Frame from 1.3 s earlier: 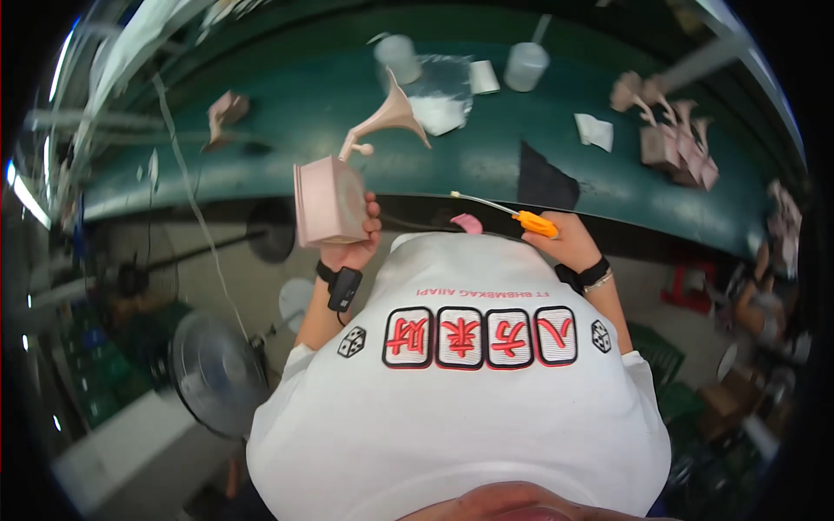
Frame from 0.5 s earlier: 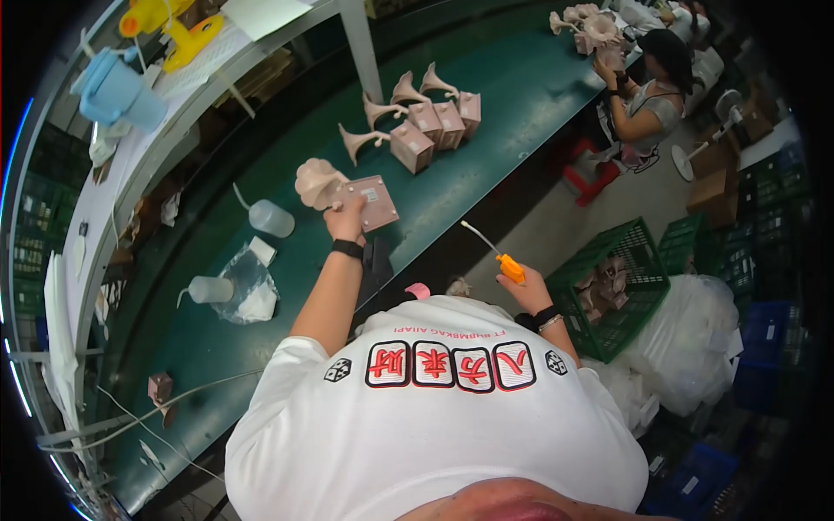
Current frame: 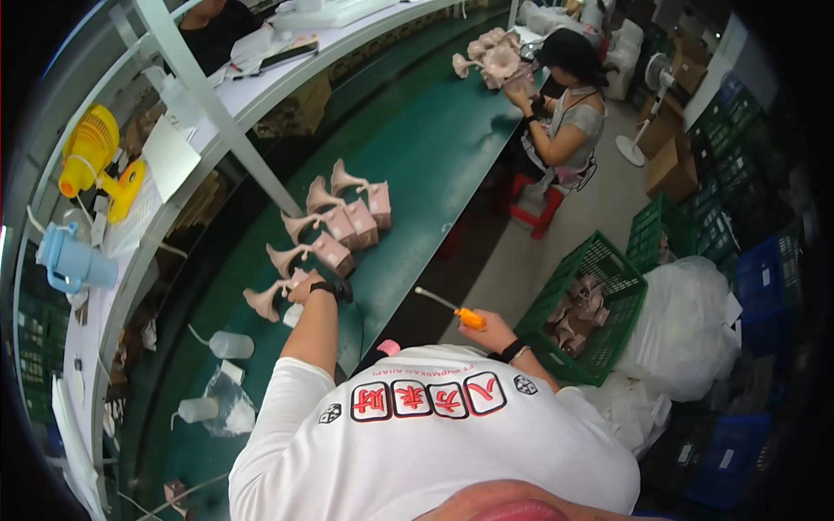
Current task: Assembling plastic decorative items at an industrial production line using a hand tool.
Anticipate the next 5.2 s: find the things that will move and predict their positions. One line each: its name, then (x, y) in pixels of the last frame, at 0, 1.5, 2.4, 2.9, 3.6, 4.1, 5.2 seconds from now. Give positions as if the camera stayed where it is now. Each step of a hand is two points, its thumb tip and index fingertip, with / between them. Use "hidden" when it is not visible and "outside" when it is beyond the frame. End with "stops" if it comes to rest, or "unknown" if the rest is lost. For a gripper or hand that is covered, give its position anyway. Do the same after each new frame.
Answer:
pink gramophone ornament: (305, 284) (513, 300) stops
pink gramophone ornament: (332, 254) (348, 255) (394, 218) (543, 290) stops
pink gramophone ornament: (340, 227) (340, 227) (340, 227) (353, 189) (439, 159) (437, 150) (641, 286)
orange-handled screwdriver and black tool: (469, 318) (485, 310) (494, 322) (508, 324) (516, 238) (485, 246) (572, 375)
left hand: (316, 266)/(299, 291) (357, 256)/(332, 247) (387, 220)/(368, 206) (344, 194)/(345, 180) (433, 157)/(439, 155) (413, 175)/(418, 170) (616, 260)/(612, 255)
right hand: (462, 329)/(465, 323) (479, 321)/(479, 315) (485, 332)/(485, 326) (497, 333)/(498, 327) (501, 246)/(499, 247) (476, 258)/(475, 259) (562, 377)/(560, 377)

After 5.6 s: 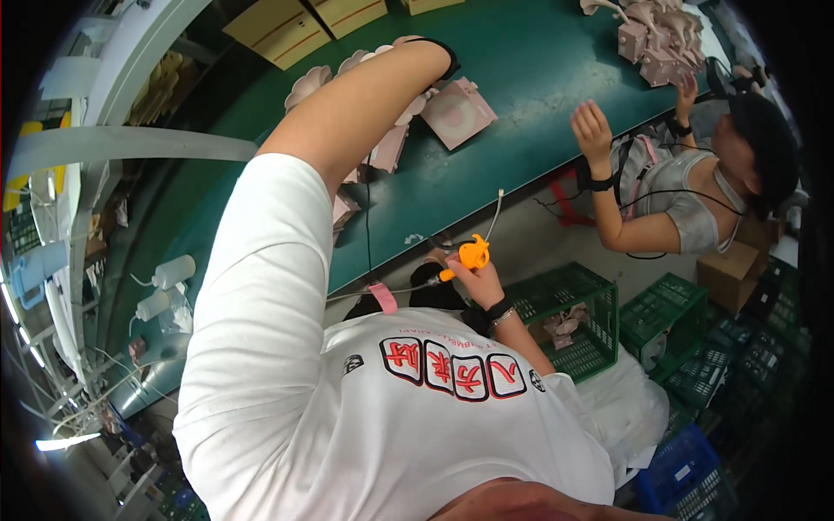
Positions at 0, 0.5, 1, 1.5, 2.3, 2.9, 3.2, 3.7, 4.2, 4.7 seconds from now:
pink gramophone ornament: (459, 113) (447, 97) (196, 275) (187, 362) (225, 409) (223, 375) (223, 362) (209, 343) stops
pink gramophone ornament: (341, 160) (341, 160) (341, 160) (341, 160) (341, 160) (341, 160) (341, 160) (341, 160) (353, 149) (482, 110)
orange-handled screwdriver and black tool: (473, 254) (471, 264) (374, 316) (235, 383) (224, 391) (309, 321) (302, 324) (296, 321) stops
left hand: (426, 85)/(421, 82) (358, 118)/(367, 104) (211, 345)/(212, 312) (220, 390)/(225, 380) (258, 417)/(257, 409) (252, 404)/(242, 390) (250, 394)/(238, 378) (240, 375)/(232, 359) (243, 377)/(234, 362) (236, 381)/(226, 364)
right hand: (453, 263)/(451, 262) (450, 271)/(450, 262) (374, 311)/(369, 292) (256, 371)/(248, 359) (248, 385)/(243, 374) (321, 312)/(329, 301) (316, 316)/(332, 304) (328, 303)/(336, 290) (347, 149)/(388, 117) (486, 98)/(508, 78)

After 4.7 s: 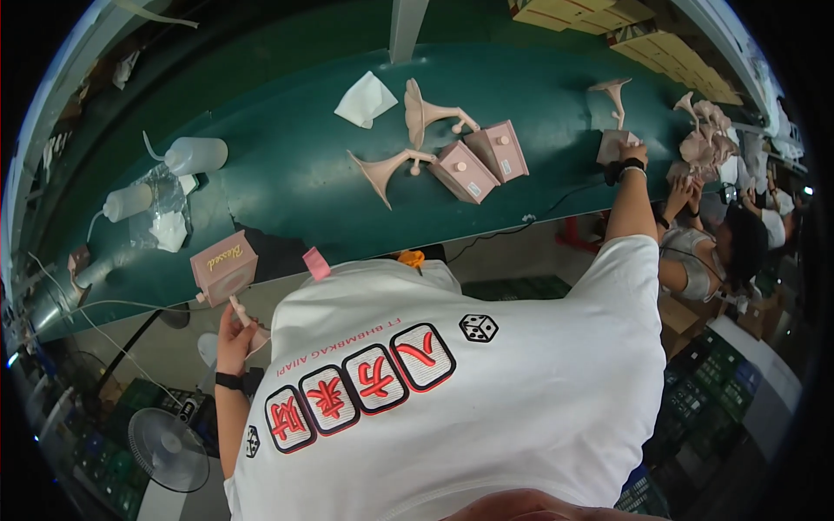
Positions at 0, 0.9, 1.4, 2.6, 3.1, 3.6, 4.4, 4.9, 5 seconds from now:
pink gramophone ornament: (464, 172) (464, 172) (504, 163) (537, 168) stops
pink gramophone ornament: (499, 151) (593, 143) (590, 154) stops
pink gramophone ornament: (224, 267) (230, 253) (237, 250) (270, 209) (272, 242) (254, 272) (244, 282) (249, 293) (254, 296)
pink gramophone ornament: (615, 146) (620, 165) (620, 165) (620, 165) (620, 165) (620, 165) hidden hidden hidden
white wiping cloth: (365, 100) (365, 100) (365, 100) (365, 100) (356, 119) (342, 160) (320, 245) (302, 239) (282, 263)
left hand: (252, 327)/(235, 302) (247, 319)/(236, 295) (246, 318)/(240, 292) (257, 235)/(252, 210) (245, 236)/(232, 217) (225, 260)/(208, 243) (224, 280)/(208, 257) (224, 292)/(209, 261) (227, 292)/(210, 262)
right hand: (611, 136)/(629, 131) (585, 128)/(611, 125) (503, 166)/(525, 136) (295, 189)/(287, 180) (356, 122)/(353, 110) (280, 244)/(256, 241) (324, 232)/(314, 228) (303, 240)/(299, 227) (269, 260)/(263, 245)

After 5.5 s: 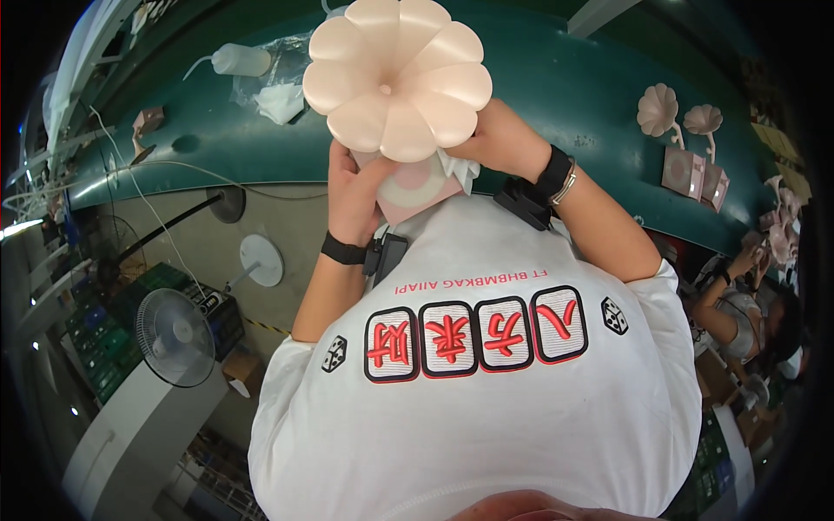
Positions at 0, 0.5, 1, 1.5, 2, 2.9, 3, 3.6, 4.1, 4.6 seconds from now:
pink gramophone ornament: (412, 176) (420, 185) (418, 186) (418, 191) (408, 185) (361, 210) (355, 211) (372, 226) (389, 229) (401, 224)
white wiping cloth: (459, 167) (476, 184) (483, 165) (467, 187) (512, 126) (469, 31) (414, 61) hidden hidden hidden
white rectangular buffing block: hidden (326, 51) (326, 51) (326, 51) (326, 51) (326, 51) (326, 51) (357, 33) (409, 170) (421, 177)
left hand: (396, 157)/(368, 121) (409, 167)/(385, 143) (404, 169)/(384, 144) (409, 171)/(386, 144) (390, 176)/(380, 148) (345, 211)/(338, 192) (340, 213)/(337, 195) (352, 229)/(339, 218) (367, 226)/(366, 214) (380, 216)/(378, 207)
right hand: (442, 138)/(437, 123) (435, 154)/(423, 110) (472, 157)/(465, 143) (433, 154)/(421, 124) (507, 125)/(507, 120) (451, 29)/(464, 22) (402, 65)/(403, 49) (363, 60)/(358, 40) (445, 171)/(403, 165) (453, 199)/(419, 190)

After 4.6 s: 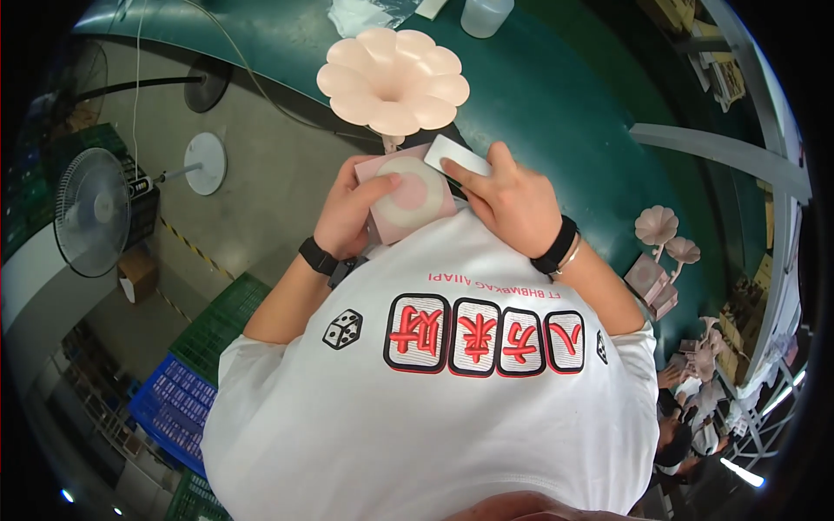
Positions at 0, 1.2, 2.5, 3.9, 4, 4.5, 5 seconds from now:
pink gramophone ornament: (407, 193) (412, 197) (409, 189) (403, 165) (402, 163) (381, 162) (396, 142)
orange-handled screwdriver and black tool: (517, 242) (517, 242) (517, 242) (517, 242) (517, 242) (517, 242) (509, 223)
white wiping cloth: hidden hidden (589, 112) (590, 114) (693, 219) stops
white rectangular buffing block: (457, 160) (468, 181) (594, 142) stops
left hand: (395, 174)/(388, 165) (405, 178)/(396, 168) (395, 174)/(393, 152) (395, 153)/(406, 146) (393, 152)/(404, 146) (372, 144)/(389, 145) (393, 119)/(407, 122)
right hand: (480, 198)/(456, 171) (480, 203)/(456, 179) (564, 235)/(557, 229) (563, 126)/(562, 116) (555, 145)/(553, 134) (532, 258)/(523, 239) (511, 228)/(499, 208)

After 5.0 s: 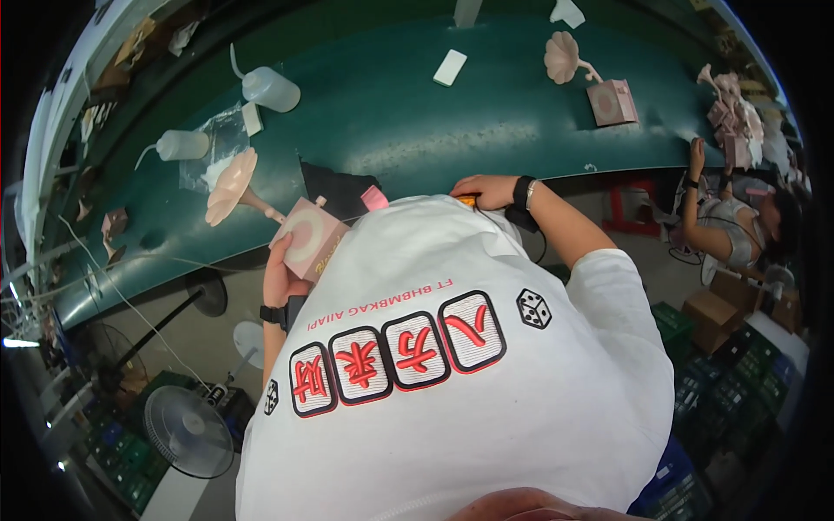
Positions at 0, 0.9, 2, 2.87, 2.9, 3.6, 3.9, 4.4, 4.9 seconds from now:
pink gramophone ornament: (310, 240) (315, 311) (334, 255) (415, 147) (414, 147) (375, 219) (378, 224) (302, 249) (354, 213)
orange-handled screwdriver and black tool: (465, 199) (428, 236) (568, 190) (545, 202) stops
white wiping cloth: (567, 13) (567, 13) (567, 13) (567, 13) (567, 13) outside (416, 181) (310, 218) (359, 183)
left hand: (289, 231)/(307, 219) (305, 313)/(289, 306) (311, 266)/(314, 242) (398, 141)/(398, 133) (399, 140)/(398, 131) (359, 244)/(345, 201) (338, 241)/(363, 199) (278, 263)/(291, 237) (328, 222)/(338, 202)
right hand: (471, 201)/(450, 196) (425, 249)/(424, 227) (553, 200)/(560, 187) (645, 112)/(643, 112) (649, 94)/(648, 90) (591, 31)/(592, 21) (438, 237)/(414, 223) (639, 243)/(644, 239) (579, 228)/(561, 229)

